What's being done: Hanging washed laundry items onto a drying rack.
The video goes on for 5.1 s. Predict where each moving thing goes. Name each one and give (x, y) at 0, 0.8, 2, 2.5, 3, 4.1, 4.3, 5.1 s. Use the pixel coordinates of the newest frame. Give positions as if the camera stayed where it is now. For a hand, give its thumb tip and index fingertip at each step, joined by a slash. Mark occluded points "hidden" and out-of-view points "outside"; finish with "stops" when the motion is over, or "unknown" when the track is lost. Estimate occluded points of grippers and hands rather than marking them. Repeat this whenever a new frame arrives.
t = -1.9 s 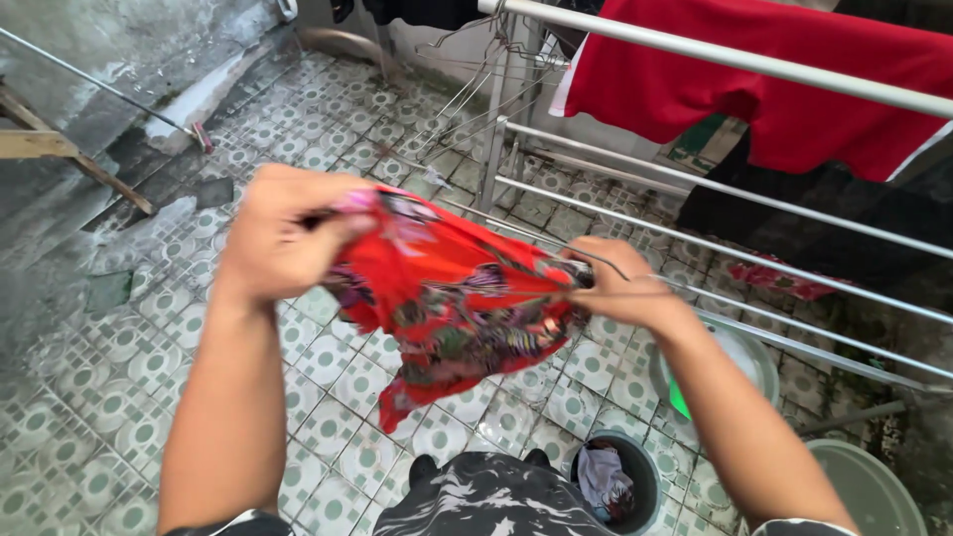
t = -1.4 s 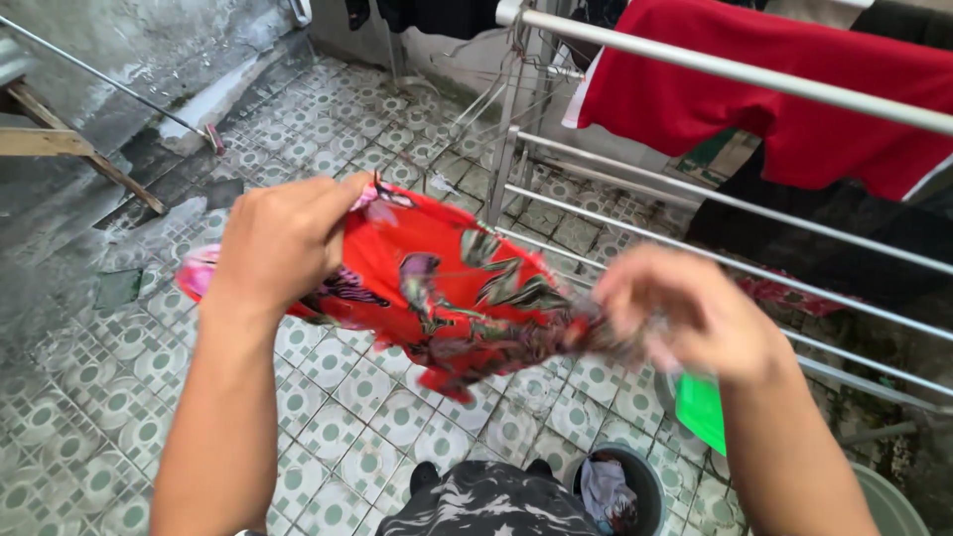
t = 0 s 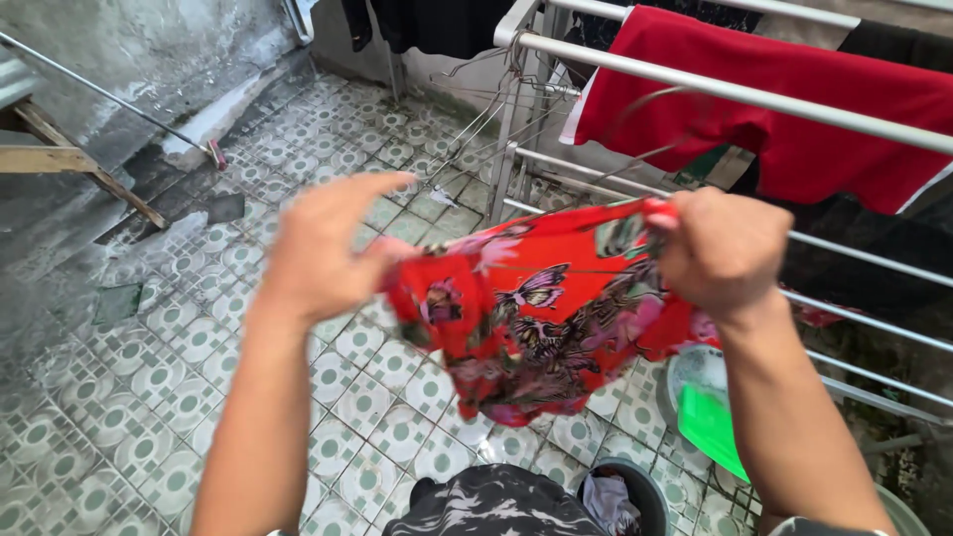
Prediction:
red floral dress: (536, 313) (471, 274) (500, 310) (510, 300) (520, 298) (483, 316) (489, 310) (349, 392)
thin wire hanger: (596, 216) (456, 199) (513, 223) (538, 223) (544, 222) (532, 225) (542, 203) (370, 262)
left hand: (424, 244)/(408, 181) (325, 179)/(332, 176) (415, 234)/(404, 237) (447, 218)/(429, 230) (426, 211)/(384, 232) (381, 268)/(392, 211) (334, 299)/(334, 282) (235, 356)/(230, 362)
right hand: (660, 194)/(671, 204) (741, 221)/(734, 216) (612, 265)/(643, 281) (625, 260)/(656, 281) (686, 232)/(690, 246) (625, 235)/(622, 237) (629, 231)/(629, 232) (476, 255)/(480, 259)

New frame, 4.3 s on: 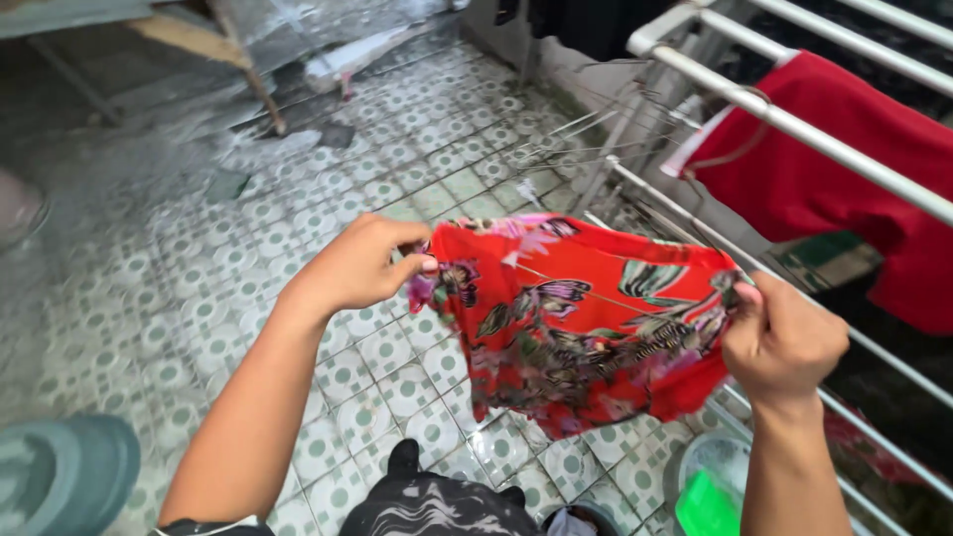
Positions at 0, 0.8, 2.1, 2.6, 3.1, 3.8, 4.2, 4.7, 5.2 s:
red floral dress: (581, 320) (453, 348) (408, 42) hidden hidden (369, 239) stops
thin wire hanger: (655, 231) (480, 241) hidden hidden hidden hidden hidden hidden hidden
left hand: (432, 266)/(435, 249) (340, 290)/(335, 294) (221, 300)/(216, 296) (289, 328)/(286, 324) (298, 340)/(293, 336) (398, 375)/(399, 362) (491, 379)/(494, 360) (656, 460)/(671, 413) outside/(847, 510)
right hand: (743, 285)/(742, 286) (579, 264)/(581, 268) outside unknown

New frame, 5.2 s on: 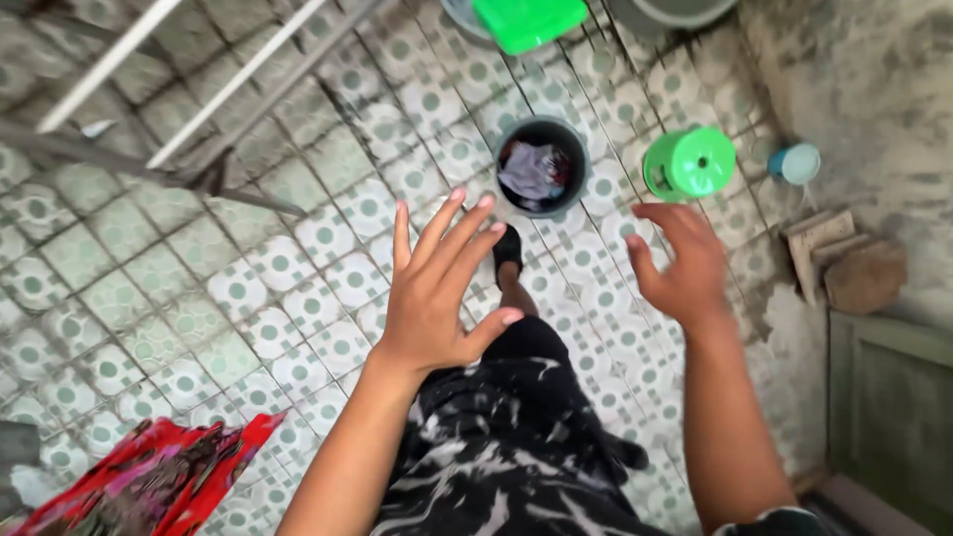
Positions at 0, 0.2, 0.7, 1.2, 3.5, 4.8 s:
pale lavender garment: (529, 171) (529, 171) (517, 168) (526, 188) (510, 188) hidden
left hand: (526, 314)/(497, 232) (533, 251)/(521, 204) (469, 329)/(464, 315) (460, 351)/(463, 344) (476, 376)/(478, 367) (508, 183)/(505, 166)
right hand: (628, 241)/(632, 215) (590, 254)/(596, 253) (523, 183)/(532, 153) (537, 190)/(537, 160) (513, 166)/(510, 160) (577, 214)/(558, 200)

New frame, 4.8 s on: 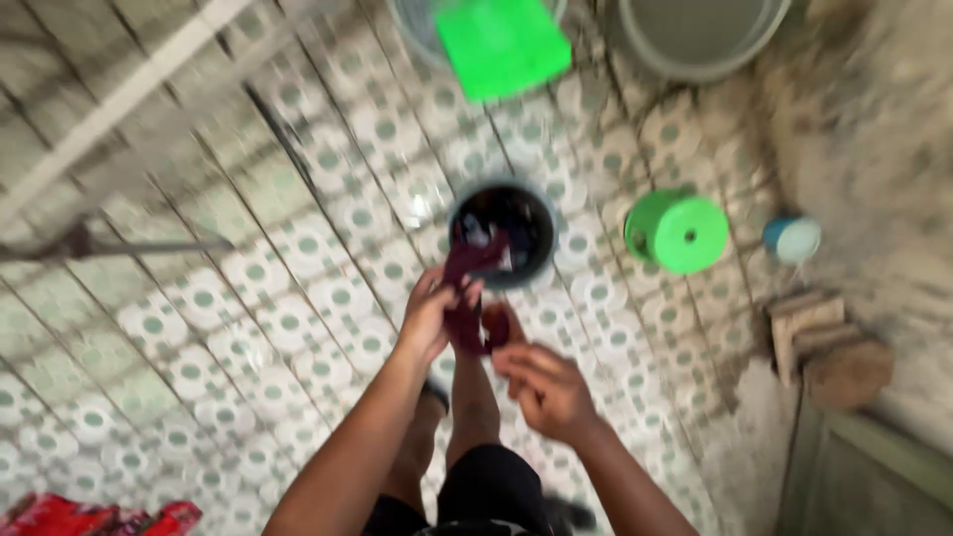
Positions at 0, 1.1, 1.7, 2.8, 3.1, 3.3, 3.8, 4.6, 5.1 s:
maroon underwear: (469, 286) outside hidden hidden hidden hidden hidden hidden hidden
rust-orange underwear: (496, 323) outside hidden outside hidden hidden hidden hidden outside
left hand: (453, 294)/(451, 267) outside outside unknown
right hand: (527, 378)/(500, 363) outside unknown

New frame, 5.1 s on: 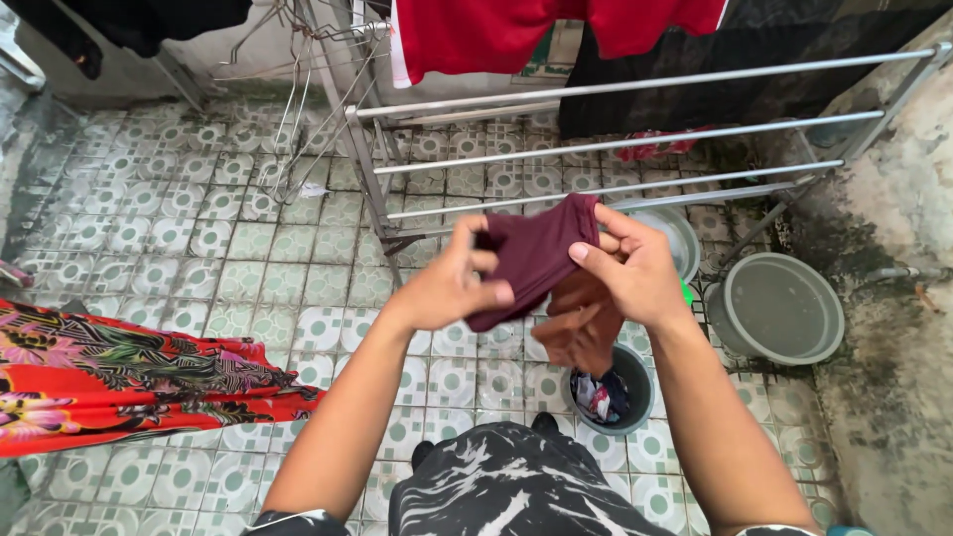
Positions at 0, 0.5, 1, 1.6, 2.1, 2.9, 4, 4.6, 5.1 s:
maroon underwear: (532, 256) (510, 278) (490, 254) (534, 317) (465, 303) (517, 356) (597, 345) (466, 37) outside
rust-orange underwear: (581, 325) (582, 289) (545, 354) (574, 384) (585, 278) (582, 348) (691, 360) outside outside
left hand: (508, 295)/(497, 231) (500, 282)/(522, 239) (483, 271)/(463, 208) (460, 327)/(459, 245) (439, 288)/(453, 274) (486, 344)/(534, 266) (576, 314)/(622, 283) outside outside
right hand: (578, 252)/(570, 206) (593, 222)/(590, 205) (560, 280)/(551, 273) (603, 289)/(563, 266) (620, 266)/(616, 261) (555, 317)/(539, 308) (653, 280)/(654, 251) unknown

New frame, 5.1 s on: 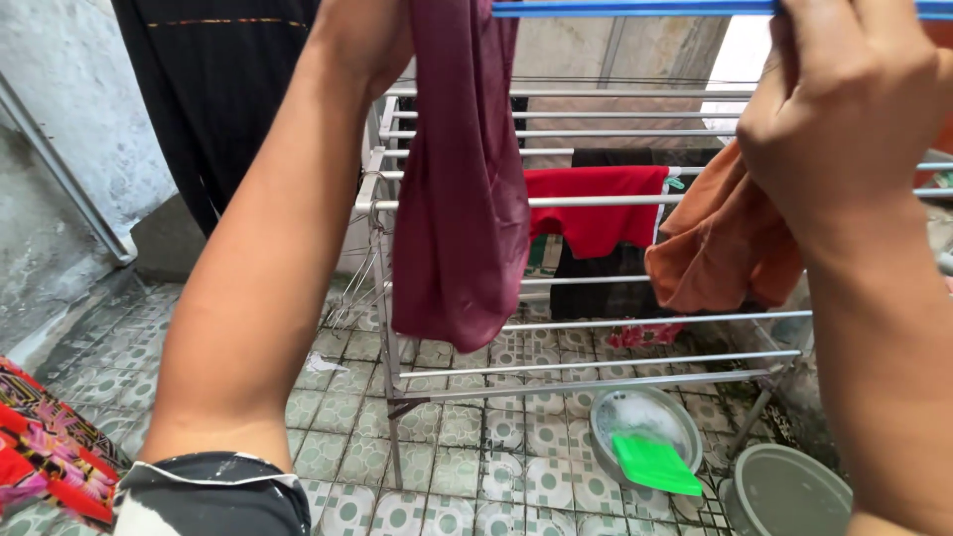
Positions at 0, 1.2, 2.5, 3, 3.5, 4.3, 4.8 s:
maroon underwear: (462, 186) (580, 233) (786, 266) stops
rust-orange underwear: (722, 246) (732, 264) (734, 412) (740, 466) outside outside hidden
blue plastic hanger: (700, 7) (790, 10) (767, 32) (767, 32) (767, 32) (767, 32) hidden
left hand: outside/(424, 22) (604, 46)/(586, 27) (659, 282)/(661, 222) (729, 419)/(717, 386) (700, 507)/(702, 495) unknown
right hand: (819, 61)/(791, 41) (823, 59)/(789, 41) (764, 287)/(732, 246) (813, 437)/(800, 407) outside outside unknown

